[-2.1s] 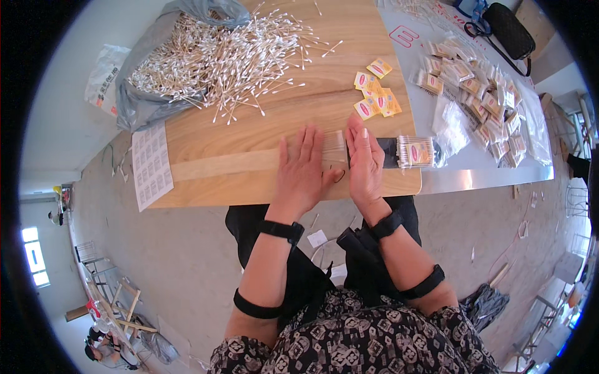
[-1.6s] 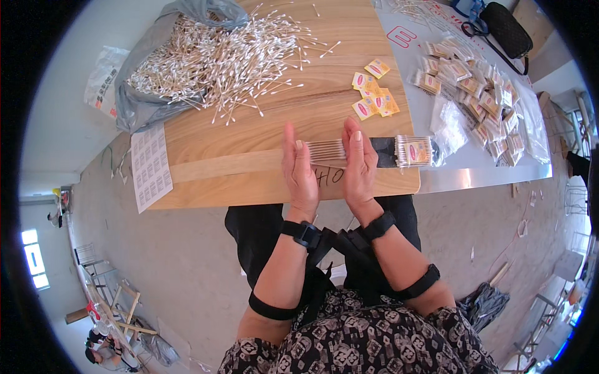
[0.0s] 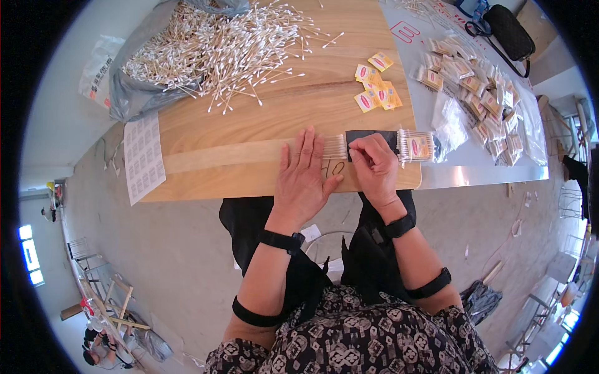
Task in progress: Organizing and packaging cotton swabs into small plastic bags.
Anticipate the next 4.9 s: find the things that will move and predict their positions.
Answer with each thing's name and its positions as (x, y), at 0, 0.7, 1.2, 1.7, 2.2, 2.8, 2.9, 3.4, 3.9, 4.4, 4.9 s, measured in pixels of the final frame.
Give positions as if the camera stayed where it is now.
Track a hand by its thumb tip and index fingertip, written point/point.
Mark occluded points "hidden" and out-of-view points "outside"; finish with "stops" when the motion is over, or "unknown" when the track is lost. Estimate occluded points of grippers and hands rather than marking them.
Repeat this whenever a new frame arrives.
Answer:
right hand: (355, 150)/(354, 146) (350, 159)/(348, 155) (348, 153)/(347, 149) (348, 153)/(348, 145) (349, 152)/(347, 142) (351, 160)/(349, 156) (350, 160)/(348, 157) (351, 160)/(348, 158) (350, 155)/(348, 148) (345, 151)/(346, 138) (344, 153)/(347, 141)

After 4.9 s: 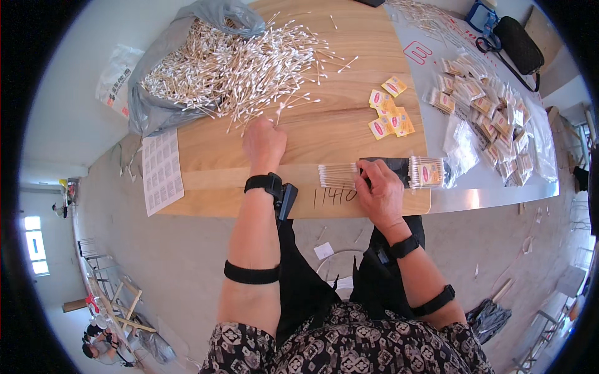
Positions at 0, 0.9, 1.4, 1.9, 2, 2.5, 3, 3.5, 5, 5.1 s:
row of cotton swabs: (339, 176) (339, 176) (339, 176) (339, 176) (339, 176) (339, 176) (339, 176) (343, 175) (346, 172) (355, 171)
few loose cotton swabs: (292, 102) (306, 107) (322, 123) (326, 135) (326, 136) (330, 139) (337, 149) hidden hidden hidden
left hand: (278, 128)/(271, 131) (296, 113)/(292, 112) (312, 127)/(308, 125) (315, 137)/(313, 136) (316, 138)/(314, 135) (317, 139)/(314, 140) (320, 148)/(320, 149) (323, 156)/(322, 141) (352, 200)/(338, 162) unknown
right hand: (358, 177)/(362, 166) (362, 178)/(363, 167) (361, 178)/(362, 169) (360, 169)/(364, 164) (352, 147)/(356, 145) (323, 119)/(331, 118) (331, 105)/(335, 107) (372, 153)/(367, 141) (394, 186)/(407, 150) (413, 181)/(430, 148)

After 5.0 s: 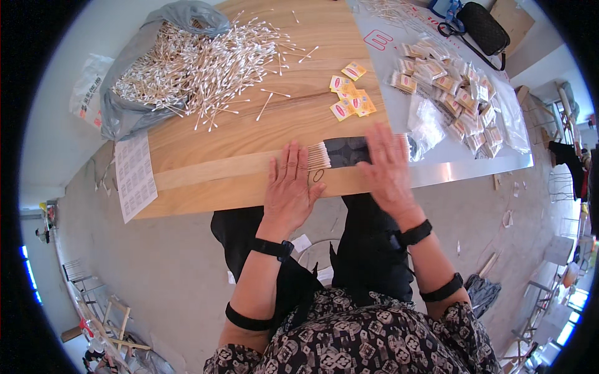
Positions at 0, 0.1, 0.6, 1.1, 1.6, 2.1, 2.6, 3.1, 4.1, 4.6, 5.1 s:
row of cotton swabs: (312, 157) (320, 156) (364, 150) (370, 150) (381, 151) (387, 148) hidden hidden hidden hidden hidden
labelled clear bag of cotton swabs: (401, 148) (401, 148) (391, 146) (391, 150) (394, 148) (401, 145) (410, 144) (408, 147) (411, 147) (411, 146) (434, 153)
right hand: (360, 166)/(370, 129) (379, 159)/(392, 125) (378, 164)/(391, 131) (415, 131)/(401, 130) (404, 132)/(392, 133) (405, 139)/(403, 134) (402, 139)/(399, 133) (410, 137)/(408, 132) (407, 136)/(404, 131) (406, 135)/(402, 132) (436, 143)/(428, 137)

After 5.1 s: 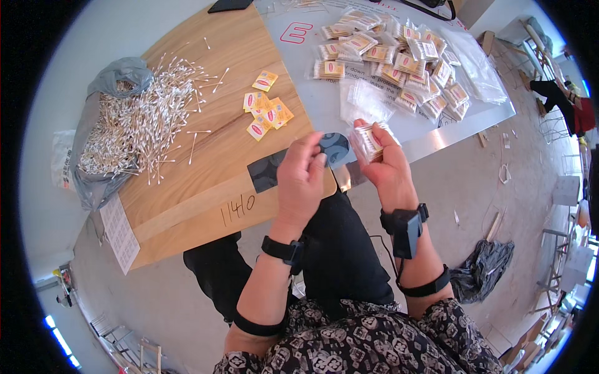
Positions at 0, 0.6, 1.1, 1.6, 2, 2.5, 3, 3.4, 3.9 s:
labelled clear bag of cotton swabs: (372, 142) (283, 180) (251, 200) (247, 193) (247, 200) (247, 204) (247, 194) hidden hidden
left hand: (321, 152)/(316, 135) (266, 194)/(267, 187) (242, 205)/(242, 199) (238, 188)/(234, 189) (240, 196)/(239, 191) (236, 202)/(234, 200) (237, 202)/(234, 198) (270, 188)/(257, 187) (273, 184)/(262, 182)
right hand: (378, 127)/(368, 122) (309, 164)/(293, 173) (261, 200)/(257, 189) (252, 185)/(252, 181) (255, 192)/(256, 190) (255, 198)/(256, 196) (260, 191)/(261, 185) (277, 170)/(277, 169) (288, 153)/(286, 151)

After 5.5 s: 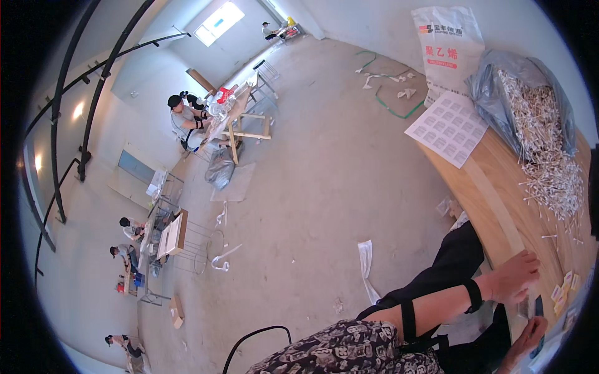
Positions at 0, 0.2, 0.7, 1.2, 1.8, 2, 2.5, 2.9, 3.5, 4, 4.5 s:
labelled clear bag of cotton swabs: (531, 307) (528, 306) (528, 307) (531, 304) (524, 294) (524, 299) (524, 298) (525, 299) (525, 300) (514, 303) (509, 303)
left hand: (524, 296)/(524, 286) (523, 300)/(524, 294) (523, 309)/(526, 301) (528, 301)/(528, 297) (523, 296)/(527, 291) (523, 300)/(528, 295) (525, 297)/(527, 296) (526, 292)/(529, 291) (526, 293)/(531, 293) (498, 312)/(502, 313) (495, 309)/(492, 309)
right hand: (535, 320)/(535, 321) (534, 319)/(533, 319) (533, 311)/(535, 307) (532, 307)/(534, 301) (523, 303)/(529, 298) (524, 306)/(529, 303) (525, 306)/(527, 303) (526, 306)/(530, 303) (526, 304)/(530, 302) (498, 321)/(494, 321) (498, 319)/(495, 324)

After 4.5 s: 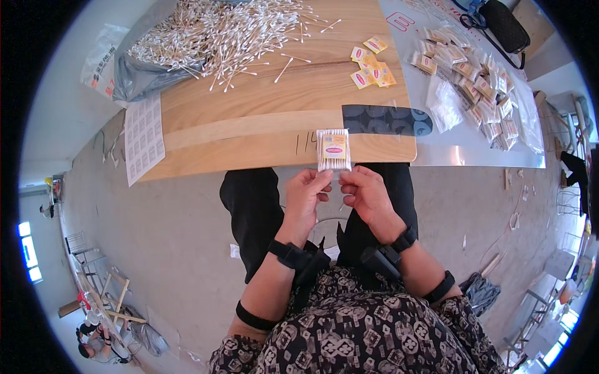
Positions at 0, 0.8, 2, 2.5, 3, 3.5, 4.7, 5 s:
labelled clear bag of cotton swabs: (333, 151) (337, 156) (336, 159) (437, 91) hidden hidden hidden hidden
small empty clear plastic bag: hidden hidden hidden hidden (448, 101) (448, 101) (421, 109) (407, 116)
left hand: (327, 172)/(326, 174) (316, 177)/(314, 179) (346, 183)/(345, 178) (360, 140)/(353, 145) (274, 88)/(267, 88) (307, 83)/(305, 70) (398, 118)/(395, 124) (387, 125)/(384, 132)
right hand: (344, 171)/(348, 175) (354, 175)/(357, 178) (353, 183)/(356, 187) (453, 111)/(451, 116) (449, 120)/(447, 122) (433, 112)/(437, 111) (414, 128)/(417, 132) (396, 130)/(398, 136)

